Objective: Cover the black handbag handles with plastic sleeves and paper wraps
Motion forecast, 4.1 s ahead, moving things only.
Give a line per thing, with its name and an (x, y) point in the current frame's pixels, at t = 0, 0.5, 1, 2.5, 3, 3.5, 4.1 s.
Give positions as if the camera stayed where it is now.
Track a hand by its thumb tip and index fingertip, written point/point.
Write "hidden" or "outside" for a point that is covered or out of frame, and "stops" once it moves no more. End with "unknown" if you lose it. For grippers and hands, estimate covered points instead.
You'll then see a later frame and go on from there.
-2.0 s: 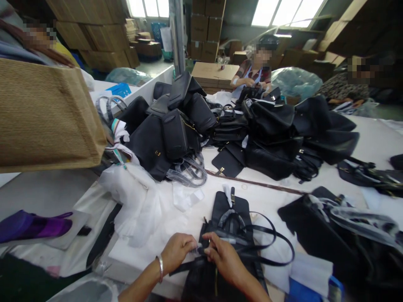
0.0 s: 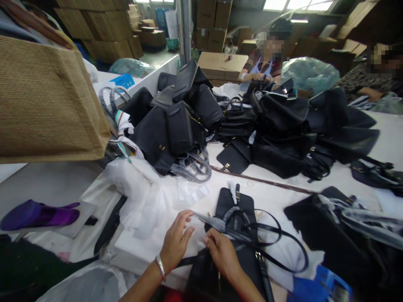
short clear plastic sleeve: (200, 236) (204, 243) (192, 245) (174, 253) (181, 263) (191, 254) (207, 240)
left hand: (195, 226)/(196, 216) (200, 238)/(199, 243) (192, 253)/(193, 245) (174, 258)/(173, 256) (183, 258)/(183, 267) (191, 245)/(188, 258) (206, 233)/(204, 244)
right hand: (205, 238)/(206, 245) (213, 236)/(211, 240) (194, 243)/(199, 253) (201, 251)/(197, 254) (200, 253)/(195, 255) (210, 249)/(208, 251) (218, 245)/(216, 246)

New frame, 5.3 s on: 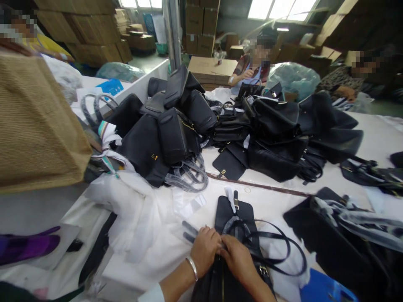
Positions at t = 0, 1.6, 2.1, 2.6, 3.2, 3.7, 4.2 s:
black handbag with gold zippers: (233, 254) outside outside outside (236, 280) outside outside
right hand: (222, 249)/(219, 247) outside outside outside outside outside outside

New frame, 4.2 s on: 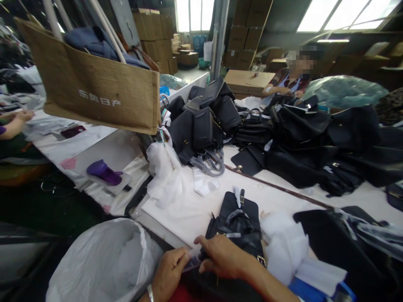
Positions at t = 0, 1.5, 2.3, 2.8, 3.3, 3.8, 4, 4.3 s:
black handbag with gold zippers: (237, 243) (240, 246) (241, 244) (245, 241) (249, 240) (246, 244) (246, 242) (250, 241)
long clear plastic sleeve: (194, 257) (211, 238) (220, 236) (228, 228) (232, 224) (228, 231) (231, 231) (233, 229)
left hand: (190, 252)/(188, 268) (207, 233)/(206, 244) (218, 229)/(217, 236) (226, 221)/(226, 227) (231, 218)/(229, 224) (227, 225)/(225, 232) (232, 224)/(229, 231) (232, 222)/(230, 228)
right hand: (207, 268)/(200, 242) (229, 234)/(230, 236) (229, 235)/(226, 234) (235, 228)/(232, 224) (240, 225)/(239, 226) (235, 230)/(234, 232) (235, 228)/(234, 230) (237, 228)/(233, 223)

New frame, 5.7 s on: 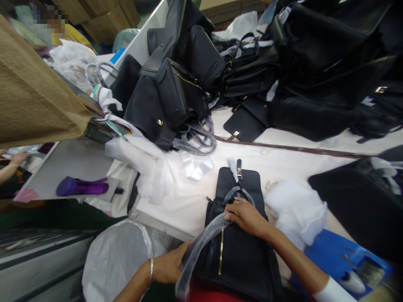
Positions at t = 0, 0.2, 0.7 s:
long clear plastic sleeve: (196, 247) (188, 251) (189, 242)
left hand: (188, 296)/(197, 235) (178, 274)/(185, 249) (165, 235)/(168, 238)

